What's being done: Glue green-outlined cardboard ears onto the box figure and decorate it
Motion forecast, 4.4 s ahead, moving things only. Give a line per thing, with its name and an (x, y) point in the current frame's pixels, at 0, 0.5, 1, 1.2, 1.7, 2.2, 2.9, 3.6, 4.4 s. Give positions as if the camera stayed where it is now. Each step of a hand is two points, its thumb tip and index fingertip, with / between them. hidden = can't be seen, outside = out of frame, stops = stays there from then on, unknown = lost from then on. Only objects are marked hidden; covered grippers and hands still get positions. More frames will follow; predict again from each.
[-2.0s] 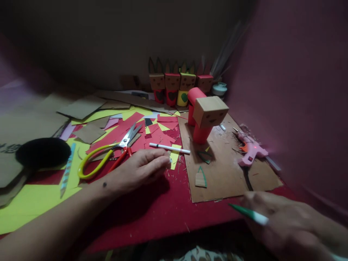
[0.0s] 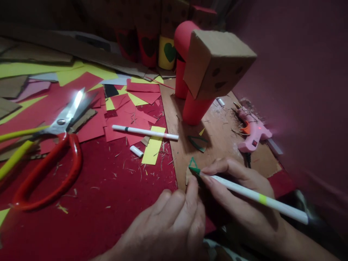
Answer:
white marker with green tip: (249, 194) (249, 193) (249, 193) (250, 195) (249, 196) (248, 190) (250, 192) (253, 172) (247, 175)
left hand: (198, 224)/(200, 194) (196, 223)/(200, 194) (193, 226)/(201, 197) (192, 223)/(201, 197) (191, 224)/(201, 197) (189, 222)/(201, 197) (190, 225)/(202, 197) (192, 226)/(199, 202) (198, 225)/(202, 200)
right hand: (202, 175)/(201, 179) (202, 176)/(201, 181) (201, 175)/(200, 180) (201, 177)/(200, 181) (201, 176)/(199, 179) (203, 171)/(201, 173) (203, 173)/(202, 178) (201, 172)/(210, 171) (196, 173)/(200, 179)

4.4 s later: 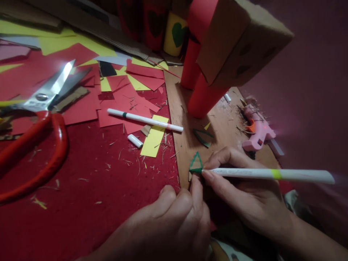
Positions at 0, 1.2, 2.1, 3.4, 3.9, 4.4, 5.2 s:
white marker with green tip: (262, 174) (265, 173) (266, 171) (268, 177) stops
left hand: (199, 224)/(203, 198) (200, 227)/(206, 197) (200, 233)/(203, 196) (202, 233)/(204, 202) (202, 233)/(203, 205) stops
right hand: (202, 168)/(207, 176) (204, 168)/(208, 176) (207, 163)/(212, 173) (205, 170)/(209, 177) (203, 171)/(208, 178) (204, 175)/(209, 183) (205, 175)/(212, 185)

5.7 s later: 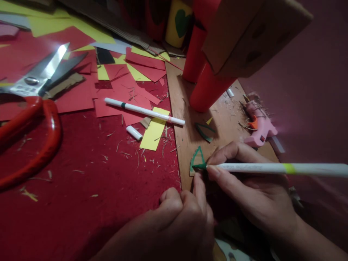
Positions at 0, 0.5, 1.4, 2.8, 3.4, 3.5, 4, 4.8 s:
white marker with green tip: (273, 168) (272, 173) (285, 172) (274, 183) stops
left hand: (203, 226)/(204, 199) (203, 232)/(205, 201) (204, 230)/(204, 200) (205, 236)/(204, 206) (203, 232)/(204, 205) (203, 233)/(202, 204) (204, 237)/(204, 204) (202, 238)/(202, 205)
right hand: (208, 165)/(213, 175) (206, 170)/(212, 177) (215, 163)/(222, 169) (202, 175)/(208, 179) (203, 175)/(211, 179) stops

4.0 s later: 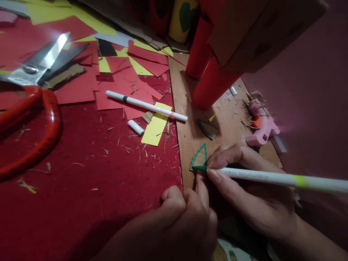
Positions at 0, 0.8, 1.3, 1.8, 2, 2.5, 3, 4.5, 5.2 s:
white marker with green tip: (281, 178) (281, 178) (278, 182) (282, 178) (279, 180) (281, 177) (278, 179) (278, 170) (282, 170)
right hand: (206, 172)/(213, 175) (207, 170)/(214, 174) (206, 174)/(213, 178) (205, 174)/(212, 176) (203, 173)/(210, 175) (206, 169)/(215, 175) (205, 173)/(211, 176) (208, 166)/(216, 175) (210, 165)/(217, 173)

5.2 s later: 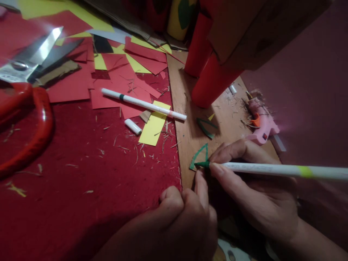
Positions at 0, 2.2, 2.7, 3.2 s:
white marker with green tip: (284, 170) (285, 167) (286, 163) (288, 158)
right hand: (209, 165)/(216, 173) (213, 158)/(219, 165) (217, 151)/(222, 159) (219, 148)/(226, 155)

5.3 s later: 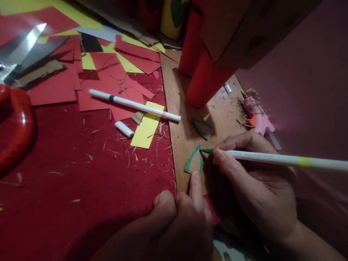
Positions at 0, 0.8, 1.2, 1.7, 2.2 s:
white marker with green tip: (284, 160) (289, 164) (290, 165) (291, 163) (290, 169)
right hand: (215, 150)/(222, 159) (216, 155)/(226, 170) (216, 156)/(226, 173) (216, 158)/(226, 176) (216, 160)/(224, 175)

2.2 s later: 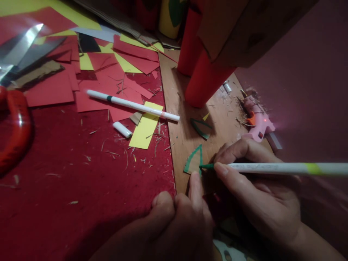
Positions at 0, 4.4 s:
white marker with green tip: (290, 169) (279, 184)
left hand: (199, 237)/(203, 207) (187, 235)/(198, 213)
right hand: (216, 160)/(224, 176) (228, 151)/(230, 137)

